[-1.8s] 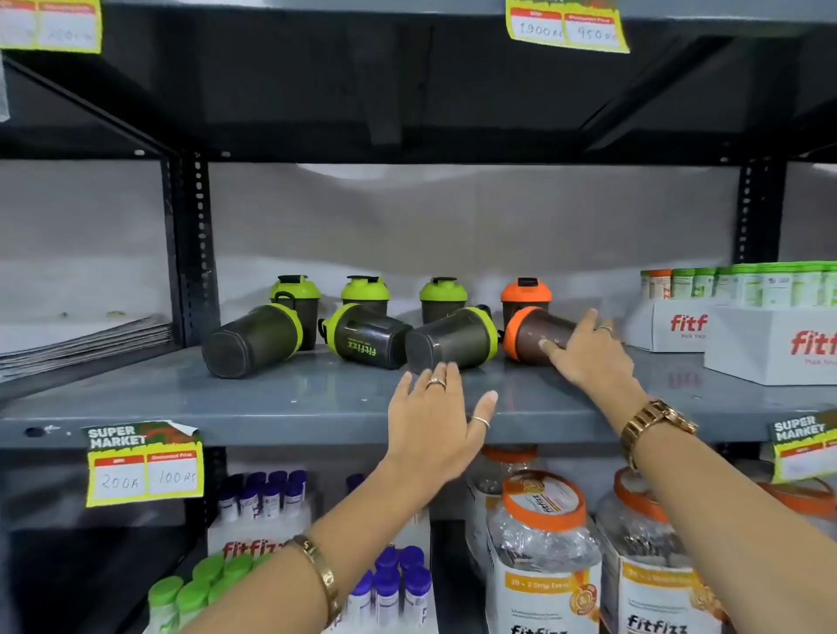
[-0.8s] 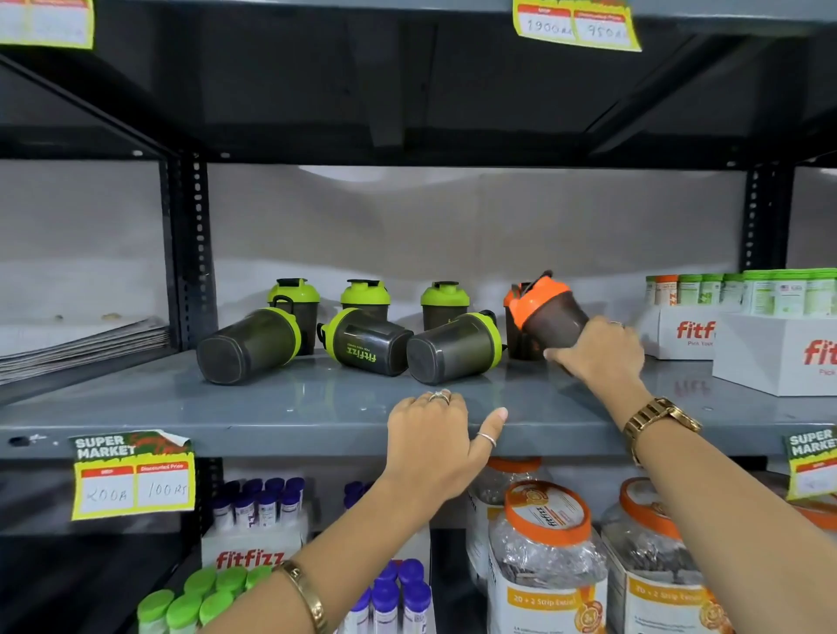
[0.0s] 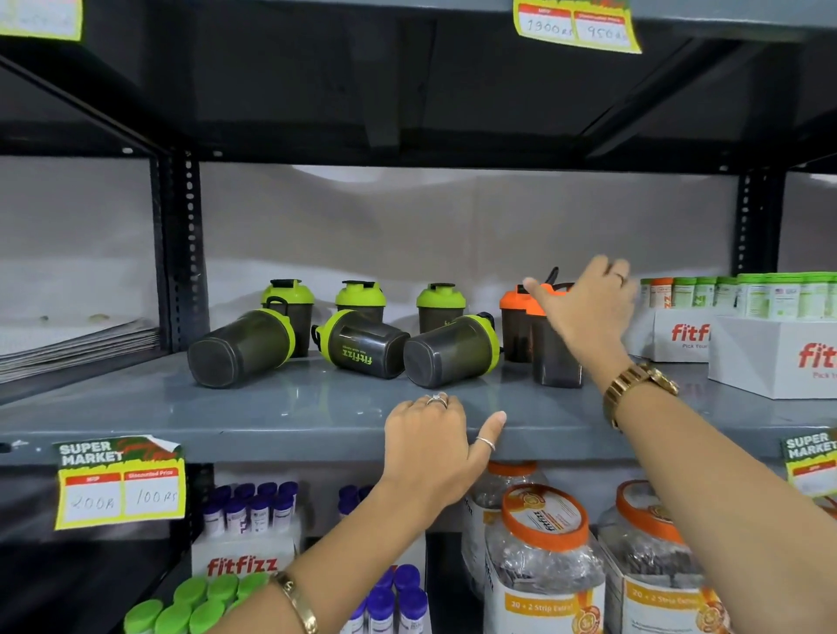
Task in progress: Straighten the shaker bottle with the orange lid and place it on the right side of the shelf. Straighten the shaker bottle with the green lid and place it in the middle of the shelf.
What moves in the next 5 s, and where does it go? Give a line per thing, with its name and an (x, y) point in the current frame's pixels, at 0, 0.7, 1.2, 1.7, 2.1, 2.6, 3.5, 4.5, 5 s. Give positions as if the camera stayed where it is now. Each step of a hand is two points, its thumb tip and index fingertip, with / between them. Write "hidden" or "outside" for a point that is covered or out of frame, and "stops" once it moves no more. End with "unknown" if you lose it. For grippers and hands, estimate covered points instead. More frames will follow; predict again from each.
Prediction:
shaker bottle with orange lid: (556, 337) (550, 334) (537, 330) stops
shaker bottle with green lid: (451, 350) (451, 350) (451, 350) (451, 350) (445, 351) (447, 331) stops
left hand: (501, 409)/(456, 437) (500, 411)/(452, 441) (502, 412)/(454, 441) (480, 436)/(436, 422) (455, 432)/(415, 416) (455, 425)/(415, 420) (459, 430)/(417, 411) (461, 424)/(416, 419) (457, 426)/(414, 423)
right hand: (530, 276)/(601, 264) (563, 296)/(549, 280) (558, 278)/(555, 227) (458, 298)/(485, 312) (434, 319)/(469, 327) (432, 328)/(461, 273) (437, 284)/(457, 261) (483, 283)/(463, 284) (478, 283)/(455, 284)

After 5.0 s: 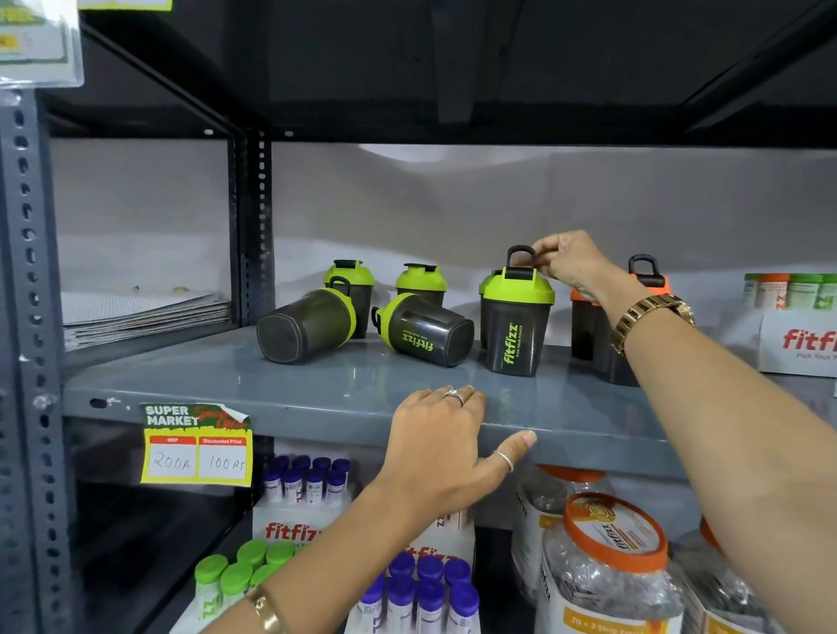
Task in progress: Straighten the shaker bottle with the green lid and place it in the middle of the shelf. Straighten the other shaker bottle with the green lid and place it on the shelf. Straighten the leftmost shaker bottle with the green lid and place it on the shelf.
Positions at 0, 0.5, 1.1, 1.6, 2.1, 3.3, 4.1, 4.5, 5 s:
shaker bottle with green lid: (426, 329) (426, 329) (417, 329) (402, 299) (409, 311) (411, 315) (399, 310) stops
shaker bottle with green lid: (306, 324) (306, 324) (306, 324) (306, 324) (306, 324) (306, 324) (306, 324) (299, 325) (313, 308)
left hand: (532, 426)/(479, 417) (473, 436)/(427, 411) (398, 423)/(369, 391) (399, 420)/(371, 391) (399, 420)/(373, 388) (396, 419)/(366, 394) (307, 405)/(269, 390) stops
right hand: (552, 270)/(526, 271) (496, 232)/(477, 211) (401, 351)/(427, 325) (382, 312)/(434, 276) (381, 291)/(467, 280) (396, 267)/(438, 243) (308, 269)/(335, 294) (285, 294)/(311, 308) (308, 305)/(341, 259)

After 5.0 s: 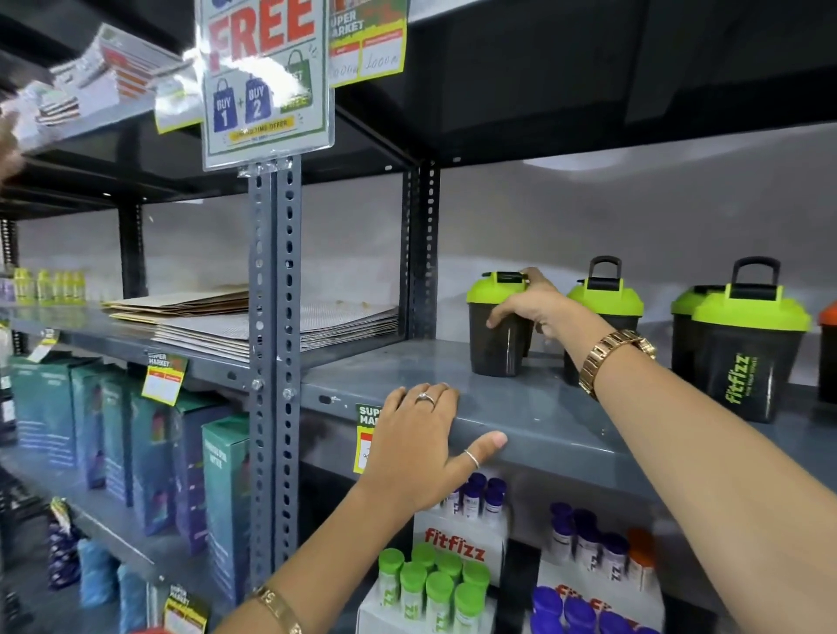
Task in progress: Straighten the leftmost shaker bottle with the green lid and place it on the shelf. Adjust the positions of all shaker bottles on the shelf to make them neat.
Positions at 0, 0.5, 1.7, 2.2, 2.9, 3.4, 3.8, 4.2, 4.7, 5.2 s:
left hand: (506, 426)/(460, 403) (503, 427)/(459, 404) (501, 430)/(459, 405) (506, 391)/(456, 399) (519, 363)/(462, 329) (508, 357)/(466, 336) (517, 344)/(443, 307) (542, 300)/(487, 253) (762, 318)/(703, 239) (780, 389)/(733, 277)
right hand: (486, 323)/(515, 277) (481, 246)/(519, 245) (517, 283)/(482, 276) (562, 261)/(544, 232) (564, 331)/(619, 280) (566, 333)/(614, 283) (561, 310)/(636, 262) (727, 252)/(738, 236) outside outside

